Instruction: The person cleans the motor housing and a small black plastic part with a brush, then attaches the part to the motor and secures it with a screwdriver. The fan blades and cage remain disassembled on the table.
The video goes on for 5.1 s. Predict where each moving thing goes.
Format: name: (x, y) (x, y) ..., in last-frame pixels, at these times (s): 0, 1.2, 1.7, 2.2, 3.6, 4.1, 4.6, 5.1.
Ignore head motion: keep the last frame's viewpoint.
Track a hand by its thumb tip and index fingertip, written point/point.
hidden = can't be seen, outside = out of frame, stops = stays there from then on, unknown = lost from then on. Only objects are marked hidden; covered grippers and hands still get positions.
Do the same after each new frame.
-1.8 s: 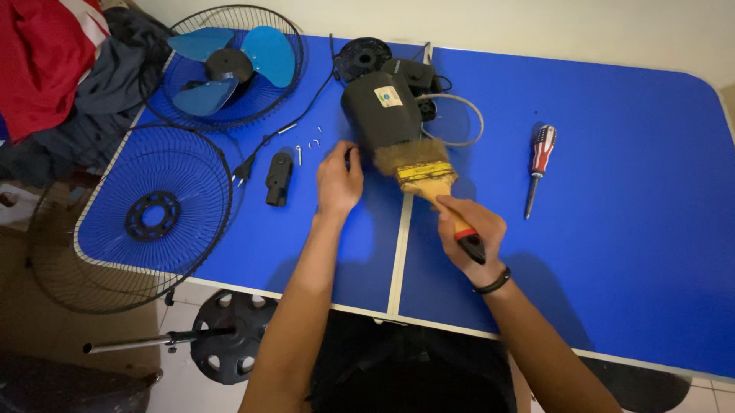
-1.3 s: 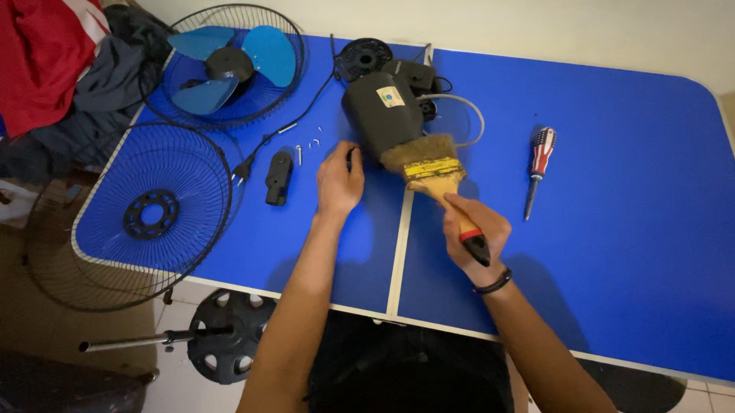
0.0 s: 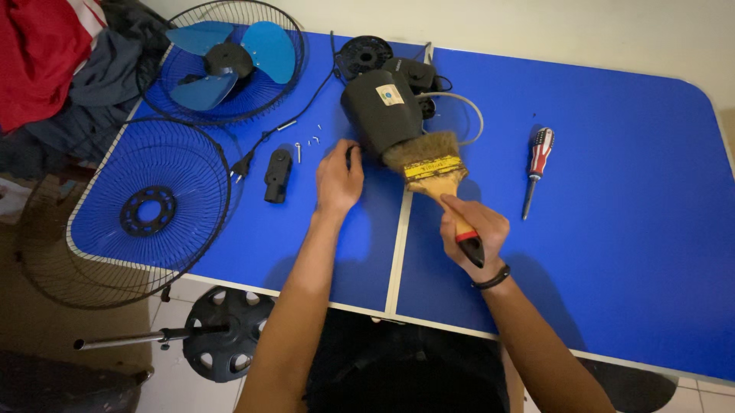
left hand: (355, 148)/(356, 145) (355, 148)/(355, 144) (353, 149)/(354, 145) (354, 148)/(354, 145) (359, 147)/(358, 144) (358, 148)/(357, 144) (360, 148)/(358, 144) (384, 103)/(345, 106)
right hand: (448, 212)/(447, 196) (449, 206)/(449, 192) (442, 205)/(440, 191) (430, 209)/(432, 192) (441, 209)/(444, 190) (434, 209)/(431, 196) (449, 199)/(449, 187) (447, 198)/(450, 186)

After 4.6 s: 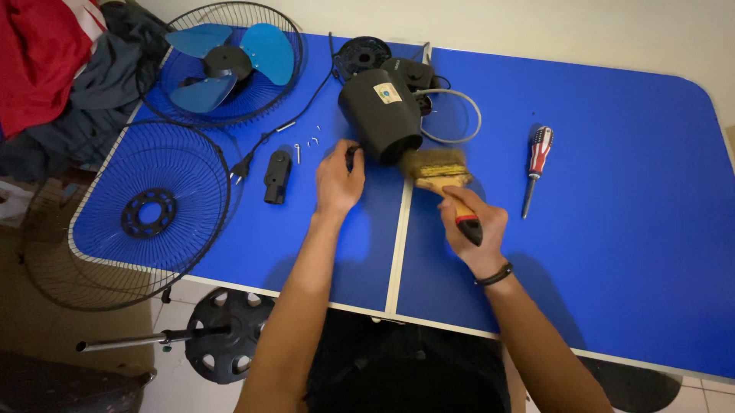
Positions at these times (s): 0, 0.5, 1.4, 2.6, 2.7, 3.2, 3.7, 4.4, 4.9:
wide wooden-handled paintbrush: (446, 186) (444, 186) (456, 182) (433, 203) (432, 205) (455, 201) (454, 202) (456, 210) (456, 210)
fan motor in black housing: (380, 114) (388, 112) (400, 108) (394, 127) (395, 127) (403, 124) (402, 126) (390, 122) (383, 122)
left hand: (358, 150)/(356, 147) (382, 105)/(343, 108) (419, 106)/(379, 79) (412, 139)/(380, 109) (417, 129)/(383, 102) (421, 105)/(394, 86) (408, 113)/(394, 82) (396, 105)/(382, 67) (385, 107)/(351, 80)
right hand: (447, 200)/(447, 189) (445, 199)/(448, 188) (457, 194)/(458, 184) (401, 266)/(417, 214) (397, 266)/(412, 217) (395, 239)/(432, 212) (398, 240)/(428, 208) (425, 144)/(434, 129) (397, 170)/(413, 169)

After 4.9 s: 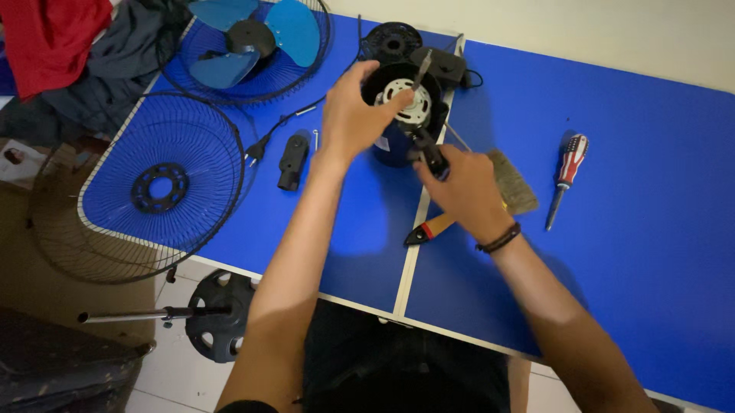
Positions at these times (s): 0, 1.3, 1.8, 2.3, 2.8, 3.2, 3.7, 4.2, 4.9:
wide wooden-handled paintbrush: (473, 208) (473, 208) (473, 208) (473, 208) (473, 208) (473, 208) (473, 208) (473, 208) (448, 213)
fan motor in black housing: (405, 111) (401, 117) (404, 117) (406, 116) (399, 110) (388, 96) (366, 95) stops
small black plastic connector: (293, 162) (293, 162) (293, 162) (293, 162) (293, 162) (293, 162) (296, 154) (318, 166) (331, 168)
left hand: (410, 95)/(376, 63) (403, 97)/(400, 87) (407, 97)/(403, 88) (406, 100)/(404, 87) (400, 104)/(398, 90) (372, 127)/(356, 89) (309, 161)/(281, 130) (328, 168)/(307, 143) (340, 171)/(321, 141)
right hand: (416, 163)/(433, 164) (406, 169)/(423, 154) (408, 168)/(428, 165) (410, 168)/(426, 157) (408, 169)/(431, 174) (406, 164)/(430, 168) (412, 138)/(434, 137) (411, 233)/(422, 220) (403, 239)/(408, 224)

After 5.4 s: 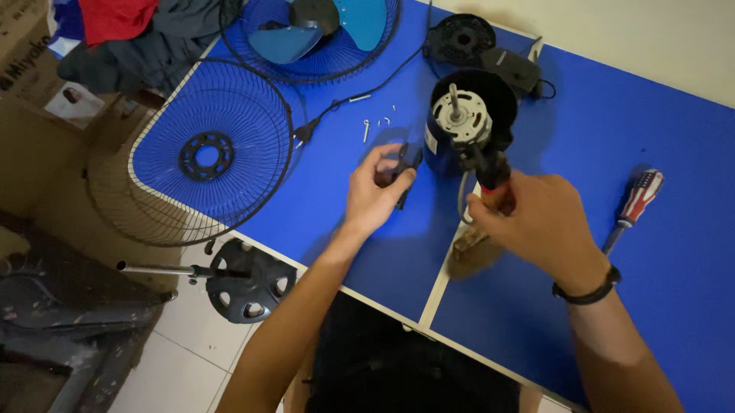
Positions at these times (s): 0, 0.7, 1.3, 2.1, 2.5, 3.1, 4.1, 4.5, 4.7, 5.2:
wide wooden-handled paintbrush: (485, 218) (483, 175) (414, 203) (392, 178) (410, 173) (406, 179) (388, 187) (401, 170) (386, 177) (400, 164)
small black plastic connector: (403, 173) (388, 181) (374, 180) (372, 187) (372, 182) (367, 188) (366, 163) (367, 177) (362, 178) (361, 178)
left hand: (413, 172)/(404, 149) (377, 173)/(391, 159) (364, 168)/(386, 158) (362, 165)/(382, 157) (361, 164)/(378, 156) (358, 164)/(379, 156) (352, 160)/(377, 153) (356, 161)/(373, 151) (355, 158)/(373, 149) (355, 161)/(374, 156)
right hand: (468, 200)/(495, 199) (516, 174)/(505, 160) (424, 206)/(424, 194) (392, 199)/(396, 172) (402, 182)/(408, 157) (400, 187)/(401, 163) (386, 205)/(393, 178) (402, 191)/(408, 159) (396, 203)/(396, 176) (403, 186)/(404, 158)

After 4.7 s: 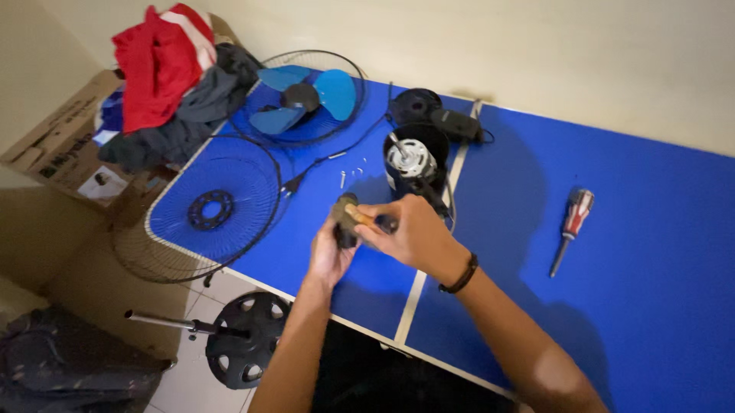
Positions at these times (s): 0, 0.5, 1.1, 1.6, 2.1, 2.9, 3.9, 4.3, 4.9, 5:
wide wooden-handled paintbrush: (356, 216) (367, 203) (370, 197) (381, 219) (373, 224) (372, 215) (361, 230) (355, 230) (360, 232) (362, 231)
small black plastic connector: (345, 226) (346, 226) (350, 224) (346, 223) (346, 219) (348, 230) (344, 241) (338, 241) (343, 244) (345, 244)
left hand: (335, 207)/(351, 199) (336, 210)/(352, 206) (337, 210)/(356, 205) (334, 212)/(351, 208) (335, 208)/(352, 204) (337, 209)/(355, 202) (347, 212)/(364, 209) stops
right hand: (362, 233)/(362, 212) (366, 218)/(365, 197) (369, 212)/(368, 192) (376, 224)/(374, 207) (372, 233)/(366, 213) (376, 226)/(373, 207) outside/(588, 76) outside outside outside

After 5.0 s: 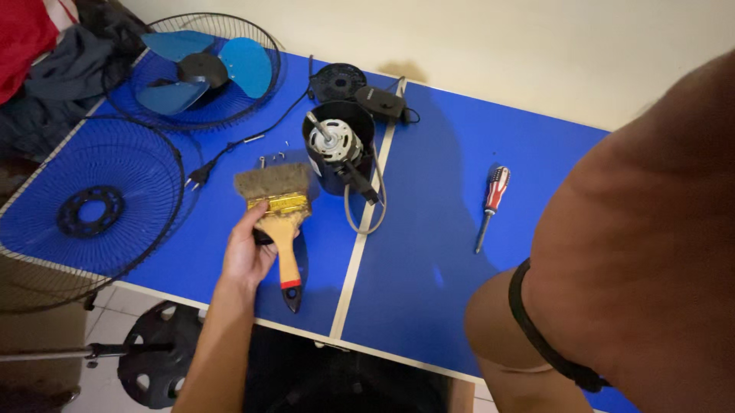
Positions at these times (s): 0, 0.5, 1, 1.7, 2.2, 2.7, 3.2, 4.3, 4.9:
wide wooden-handled paintbrush: (280, 220) (279, 220) (275, 220) (266, 219) (279, 194) (279, 224) (282, 200) (303, 199) (272, 232)
small black plastic connector: (262, 235) (261, 235) (254, 231) (265, 212) (270, 220) (269, 216) (270, 224) (265, 218) (264, 222)
left hand: (261, 204)/(281, 199) (260, 205)/(279, 199) (249, 196)/(277, 191) (244, 200)/(278, 198) (252, 200)/(276, 194) (252, 201)/(271, 186) (250, 197)/(275, 188) stops
right hand: outside (371, 229)/(352, 167) (290, 258)/(257, 235) (274, 235)/(281, 212) (292, 211)/(287, 190) (297, 244)/(284, 218) (284, 221)/(282, 190) (298, 211)/(298, 181) (283, 253)/(272, 221)

